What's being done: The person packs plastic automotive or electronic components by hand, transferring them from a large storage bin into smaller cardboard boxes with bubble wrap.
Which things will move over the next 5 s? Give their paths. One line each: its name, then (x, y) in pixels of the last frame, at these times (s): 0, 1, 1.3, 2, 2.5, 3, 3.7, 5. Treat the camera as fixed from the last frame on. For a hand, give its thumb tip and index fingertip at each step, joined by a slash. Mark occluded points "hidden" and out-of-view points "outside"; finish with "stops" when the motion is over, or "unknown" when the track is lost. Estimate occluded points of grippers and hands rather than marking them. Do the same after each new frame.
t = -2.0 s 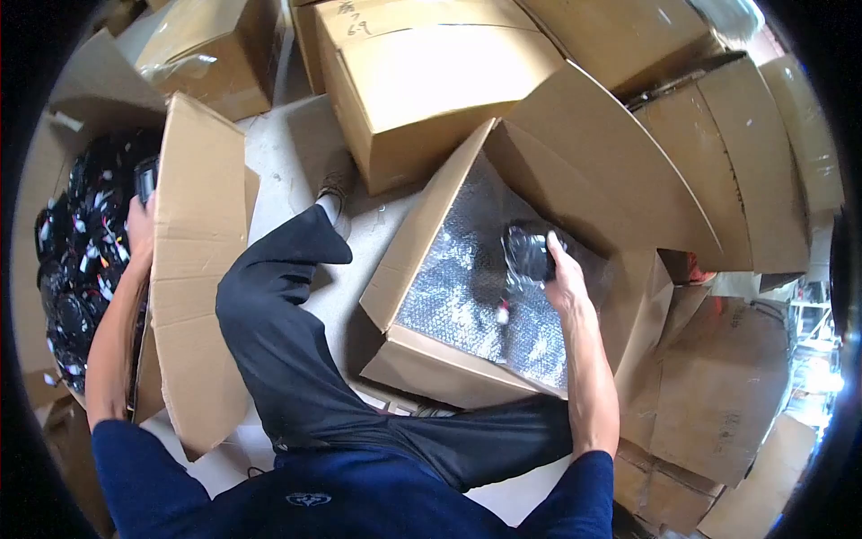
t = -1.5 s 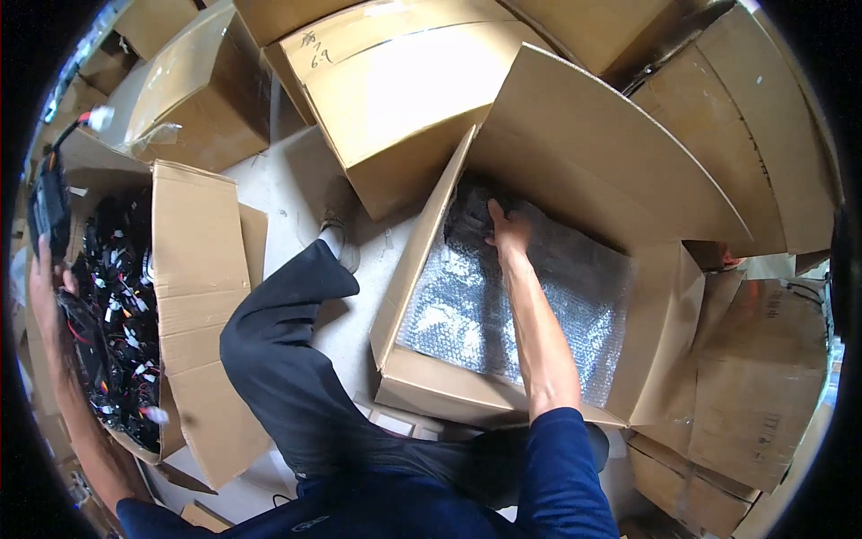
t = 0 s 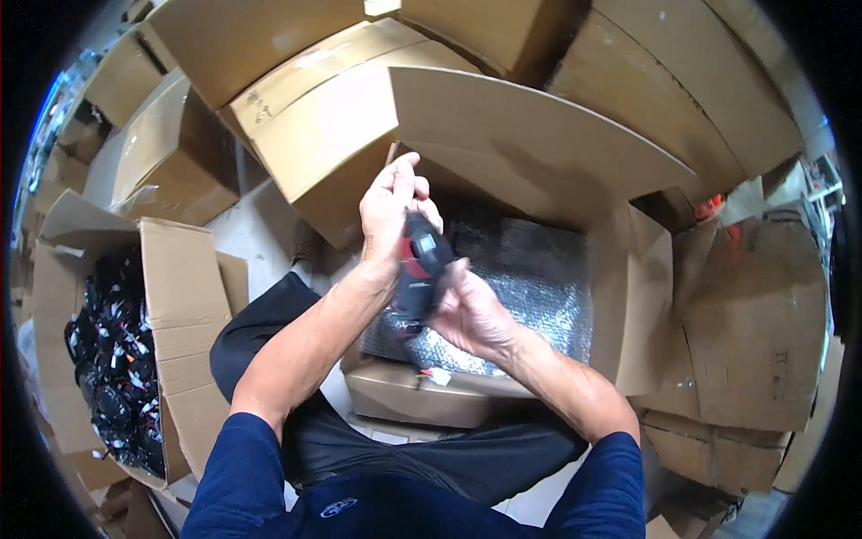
black plastic-wrapped component with wires: (423, 267) hidden hidden hidden hidden hidden (533, 234) (533, 234)
black plastic-wrapped component with wires: hidden hidden hidden (95, 335) (61, 311) (98, 271) (583, 245) (575, 244)
black plastic-wrapped component with wires: hidden hidden hidden (141, 378) (91, 328) (135, 342) (348, 257) (343, 436)
left hand: (404, 163)/(417, 157) (159, 334)/(129, 333) (154, 336)/(131, 336) (91, 369)/(87, 359) (57, 357)/(54, 348) (86, 329)/(88, 312) (254, 261)/(255, 262) outside
right hand: (467, 260)/(408, 258) (559, 257)/(566, 266) (529, 286)/(532, 282) (465, 294)/(463, 280) (189, 382)/(187, 363) (116, 305)/(130, 248) (589, 244)/(594, 245) (386, 393)/(332, 388)

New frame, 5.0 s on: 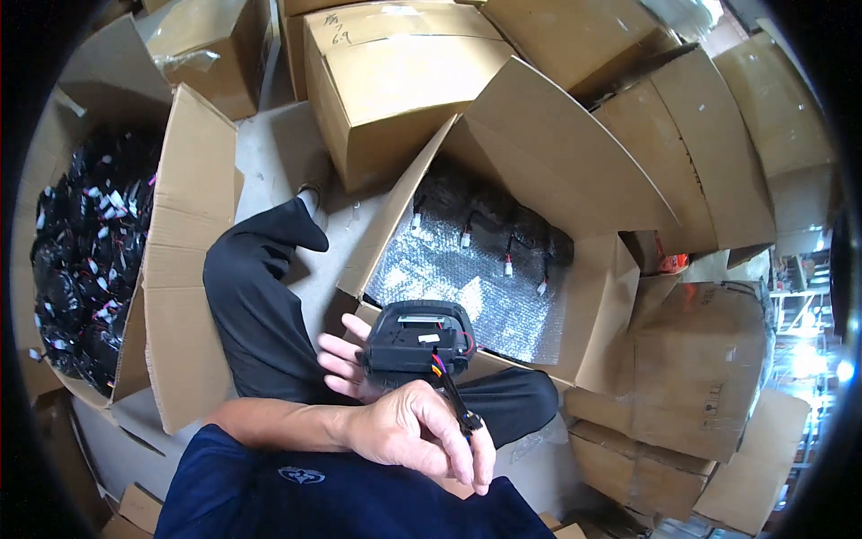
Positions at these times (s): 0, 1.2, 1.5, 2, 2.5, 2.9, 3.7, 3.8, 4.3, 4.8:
black plastic-wrapped component with wires: (419, 342) (425, 234) stops
black plastic-wrapped component with wires: hidden hidden (152, 232) (219, 299) (518, 234) (468, 255) stops
black plastic-wrapped component with wires: hidden hidden hidden hidden (383, 341) (400, 259) (533, 295) (530, 280) hidden hidden
left hand: (447, 477)/(464, 488) (168, 209)/(154, 212) (119, 196)/(124, 203) (175, 167)/(174, 206) (395, 244)/(403, 287) (345, 177)/(350, 212) (394, 289)/(403, 235) (337, 279)/(338, 224) (102, 210)/(99, 165) (134, 176)/(123, 192)
right hand: (409, 325)/(349, 311) (446, 241)/(451, 242) (460, 262)/(460, 261) (267, 319)/(213, 254) (545, 218)/(532, 222) (474, 257)/(500, 249) (551, 275)/(554, 280) (540, 271)/(545, 272) (530, 274)/(524, 276) (533, 286)/(539, 280)

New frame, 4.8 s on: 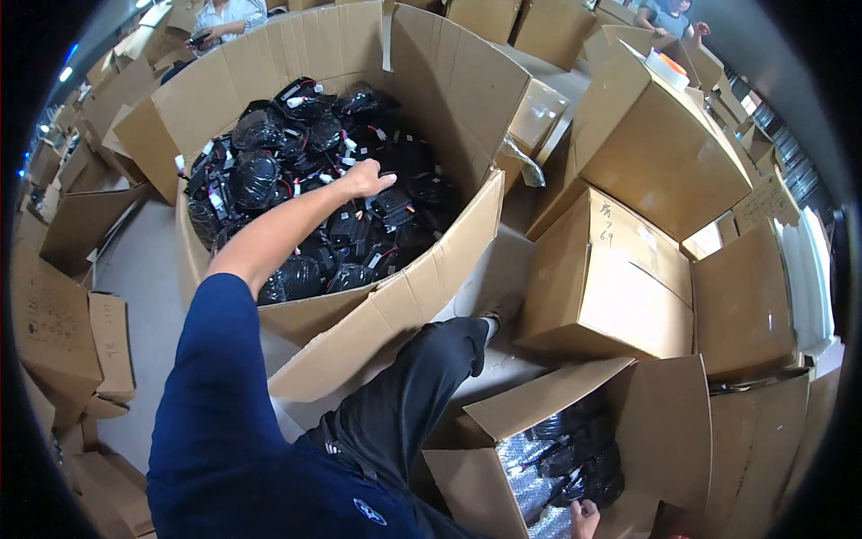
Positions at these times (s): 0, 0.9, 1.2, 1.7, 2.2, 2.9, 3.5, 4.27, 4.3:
black plastic-wrapped component with wires: hidden (416, 154) (537, 210) (625, 508) (582, 520) (577, 517) (587, 510) hidden hidden
black plastic-wrapped component with wires: hidden (385, 178) (464, 235) (557, 425) (563, 433) (558, 437) (558, 432) (571, 433) (575, 432)
left hand: (395, 179)/(373, 175) (393, 147)/(390, 153) (505, 185)/(505, 187) (589, 418)/(583, 422) (590, 417)/(586, 419) (585, 418)/(582, 420) (584, 411)/(581, 413) (590, 406)/(588, 408) (593, 407)/(592, 409)
right hand: (575, 505)/(582, 503) (581, 492)/(583, 489) (552, 385)/(605, 346) (618, 507)/(639, 509) (592, 520)/(593, 525) (563, 522)/(590, 528) (567, 495)/(597, 485) (556, 495)/(584, 480) (559, 497)/(585, 482)

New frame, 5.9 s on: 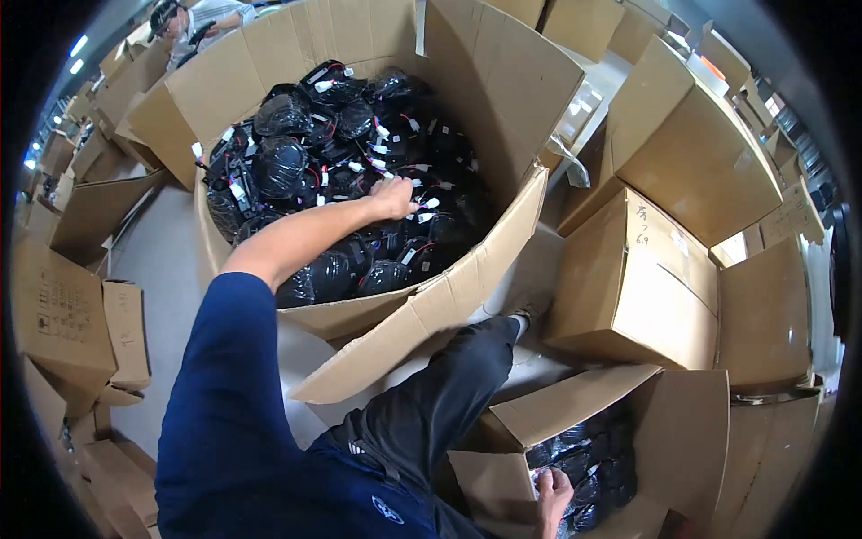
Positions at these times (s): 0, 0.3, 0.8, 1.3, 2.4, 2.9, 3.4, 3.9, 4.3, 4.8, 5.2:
black plastic-wrapped component with wires: hidden hidden hidden (425, 152) (657, 507) (533, 481) (537, 482) stops
black plastic-wrapped component with wires: hidden hidden hidden hidden (601, 432) (606, 413) (639, 452) (654, 491) (559, 522) (551, 515) (551, 512)
black plastic-wrapped component with wires: hidden hidden hidden hidden (621, 404) (589, 399) (629, 450) (617, 480) (619, 480) (622, 479) (623, 510)
left hand: (410, 205)/(401, 186) (421, 218)/(421, 203) (435, 220)/(444, 212) (422, 100)/(426, 90) (680, 401)/(679, 390) (666, 356)/(664, 361) (685, 410)/(681, 420) (666, 465)/(657, 451) (662, 465)/(660, 439) (685, 438)/(674, 450) (658, 465)/(653, 477)
right hand: (545, 471)/(544, 471) (549, 473)/(550, 471) (550, 477)/(546, 476) (567, 470)/(563, 466) (642, 522)/(653, 512) (534, 493)/(532, 498) (623, 469)/(610, 450) (666, 502)/(662, 487) (568, 523)/(569, 518) (567, 516)/(562, 523) (635, 523)/(628, 507)

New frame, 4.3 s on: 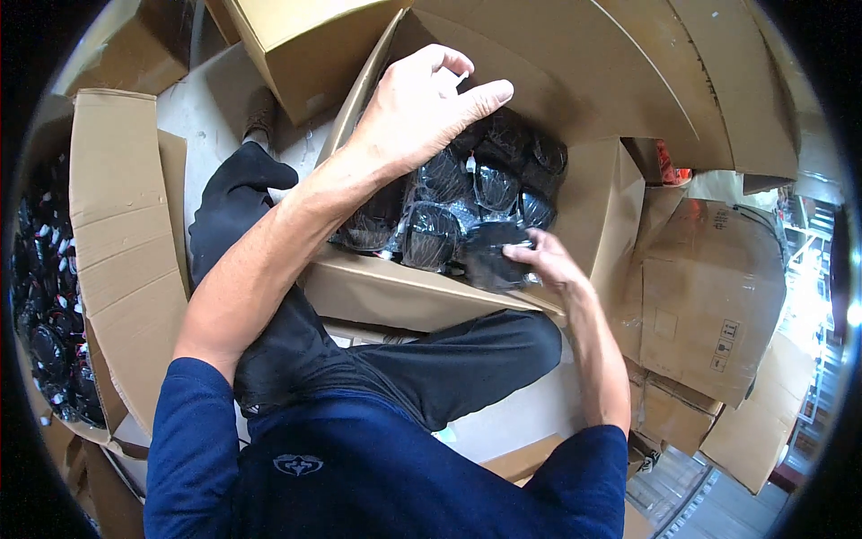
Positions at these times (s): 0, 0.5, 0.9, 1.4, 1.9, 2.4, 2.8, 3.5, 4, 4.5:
black plastic-wrapped component with wires: (439, 178) (440, 174) (535, 197) (519, 264) (516, 263) (516, 263) (516, 263) (516, 263) hidden hidden
bubble wrap sheet: hidden hidden hidden hidden (563, 341) (568, 344) (694, 424) (693, 91) (478, 163) (452, 179)
left hand: (502, 98)/(466, 70) (469, 27)/(490, 61) (504, 102)/(522, 122) (505, 231)/(501, 229) (456, 313)/(461, 288) (463, 318)/(469, 290) (637, 400)/(685, 359) outside (364, 226)/(361, 225) (304, 249)/(290, 219)
right hand: (507, 249)/(509, 239) (503, 239)/(513, 246) (579, 197)/(550, 181) (517, 277)/(532, 265) (548, 353)/(549, 356) (569, 356)/(571, 356) (662, 386)/(669, 380) (728, 246)/(733, 234) (529, 243)/(530, 245) (513, 237)/(517, 228)

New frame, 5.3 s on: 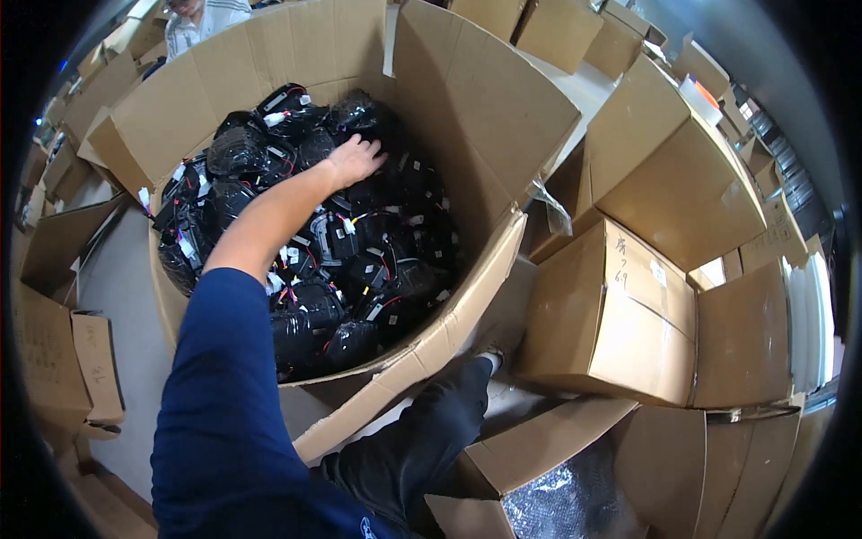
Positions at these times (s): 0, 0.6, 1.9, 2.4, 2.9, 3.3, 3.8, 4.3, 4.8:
black plastic-wrapped component with wires: hidden (363, 150) (651, 515) (587, 425) (591, 429) (595, 432) stops
black plastic-wrapped component with wires: hidden (343, 201) outside (638, 484) (653, 500) (611, 508) (606, 467) (626, 481) (652, 498)
black plastic-wrapped component with wires: hidden hidden (569, 530) (577, 493) (587, 496) (560, 515) (573, 496) (615, 491) (623, 501)
left hand: (367, 167)/(382, 155) (356, 122)/(370, 97) (649, 491)/(661, 461) (639, 418)/(640, 402) (635, 466)/(645, 447) (614, 522)/(629, 515) (636, 451)/(627, 451) (644, 425)/(643, 437) (642, 498)/(637, 475)
right hand: outside outside (665, 529)/(662, 516) (595, 434)/(598, 430) (619, 438)/(595, 436) (600, 495)/(588, 486) (620, 464)/(618, 457) (599, 493)/(563, 480) (641, 503)/(633, 495)

